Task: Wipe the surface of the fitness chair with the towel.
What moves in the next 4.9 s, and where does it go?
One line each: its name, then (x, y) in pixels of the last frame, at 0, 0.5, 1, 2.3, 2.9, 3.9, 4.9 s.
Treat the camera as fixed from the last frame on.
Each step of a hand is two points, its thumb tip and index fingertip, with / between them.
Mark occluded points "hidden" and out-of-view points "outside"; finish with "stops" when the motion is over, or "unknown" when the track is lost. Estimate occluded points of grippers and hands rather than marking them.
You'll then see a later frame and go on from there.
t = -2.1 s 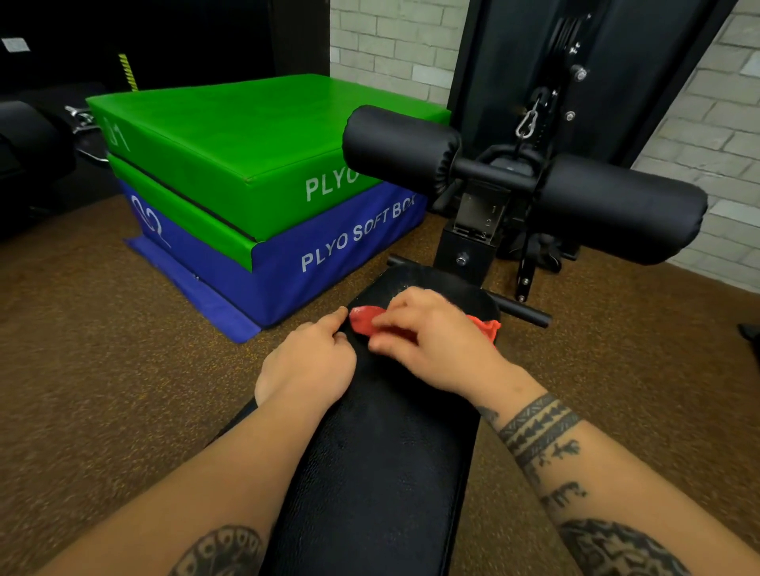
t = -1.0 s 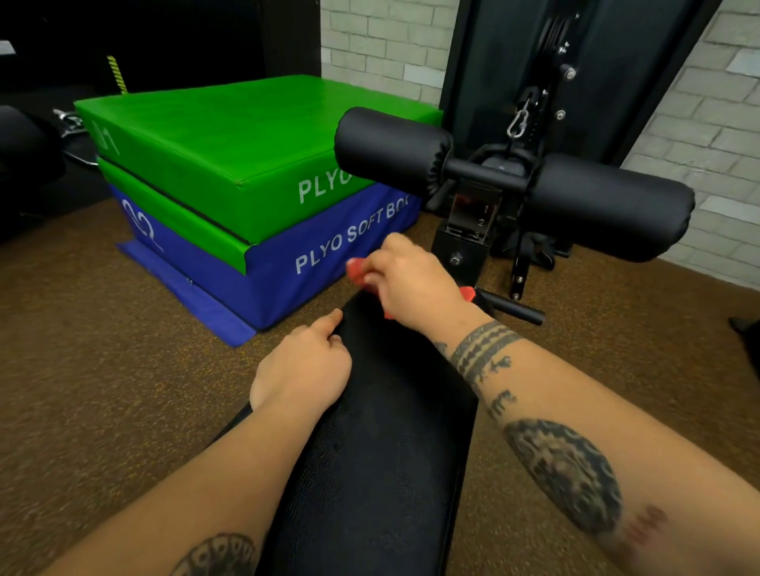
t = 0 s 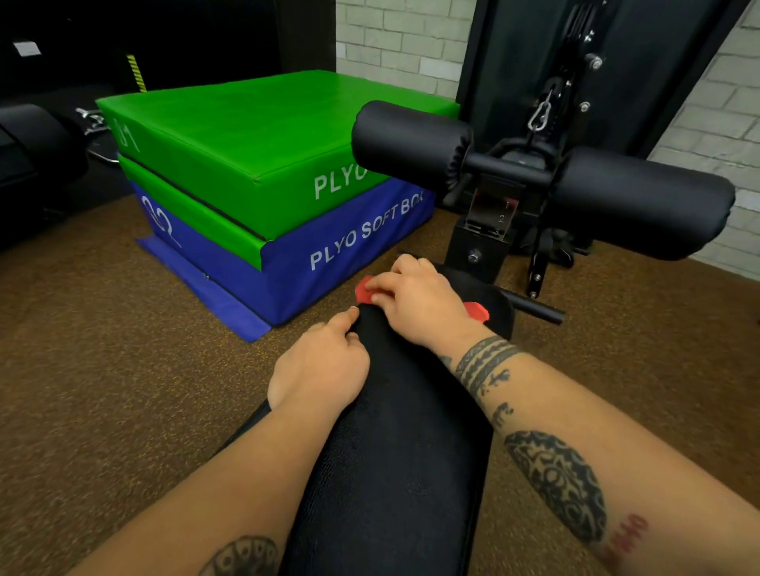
red towel: (410, 300) (518, 321) (531, 343) (3, 413) outside (167, 334) (299, 393)
left hand: (349, 328)/(352, 296) (346, 327)/(352, 296) (345, 327)/(352, 295) (28, 328)/(43, 336) outside (157, 289)/(189, 275) (218, 367)/(251, 380)
right hand: (372, 294)/(365, 282) (502, 284)/(497, 287) (531, 291)/(525, 293) (37, 387)/(100, 297) (79, 441)/(149, 441) (171, 248)/(181, 284) (280, 437)/(277, 392)

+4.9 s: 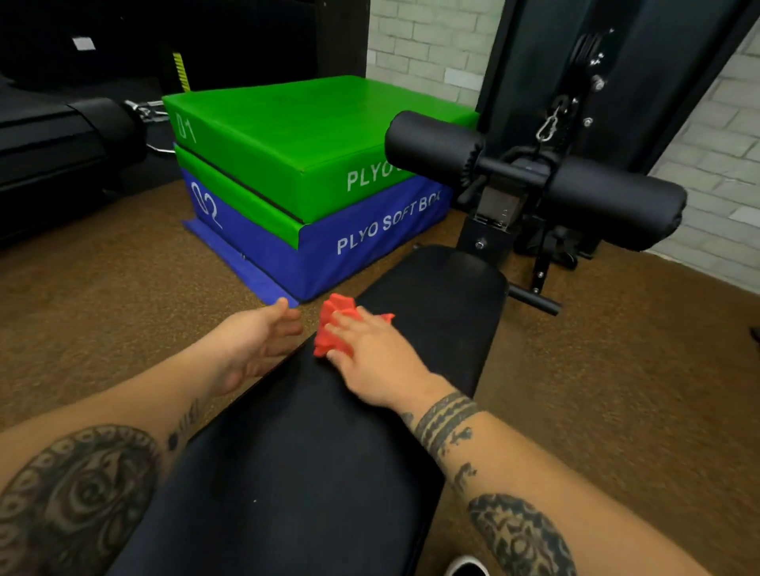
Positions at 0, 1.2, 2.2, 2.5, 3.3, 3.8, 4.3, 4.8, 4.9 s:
red towel: (341, 325) (478, 365) (409, 278) (360, 348) (373, 404) outside (305, 366) outside outside
left hand: (285, 301)/(304, 317) (364, 309)/(370, 310) (350, 273)/(331, 258) (317, 278)/(331, 280) (184, 448)/(197, 423) (128, 464)/(156, 465) (72, 545)/(109, 518) (36, 450)/(100, 459) (77, 457)/(121, 456)
right hand: (327, 352)/(324, 325) (492, 347)/(468, 341) (387, 287)/(382, 270) (340, 373)/(325, 357) (336, 440)/(339, 397) outside (264, 385)/(298, 362) outside outside

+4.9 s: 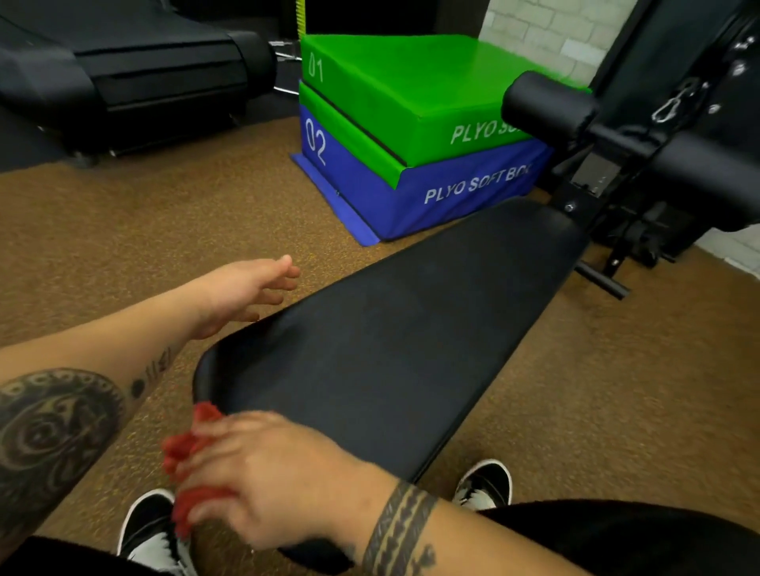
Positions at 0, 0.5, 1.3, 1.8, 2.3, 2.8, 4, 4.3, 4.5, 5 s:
red towel: (194, 463) (496, 276) (433, 445) (505, 343) (389, 482) (502, 304) (520, 233) (556, 236) (585, 232) (724, 145)
left hand: (290, 260)/(302, 276) (372, 331)/(375, 298) (392, 343)/(407, 334) (409, 365)/(422, 339) (405, 332)/(420, 325) (392, 285)/(408, 283) (524, 210)/(524, 193) (557, 208)/(547, 211) (595, 207)/(600, 195) (729, 106)/(727, 99)
right hand: (204, 491)/(192, 471) (485, 281)/(473, 278) (450, 423)/(418, 432) (488, 366)/(490, 338) (343, 536)/(357, 468) (513, 281)/(498, 276) (569, 227)/(546, 229) (611, 231)/(586, 248) (582, 262)/(613, 229) outside

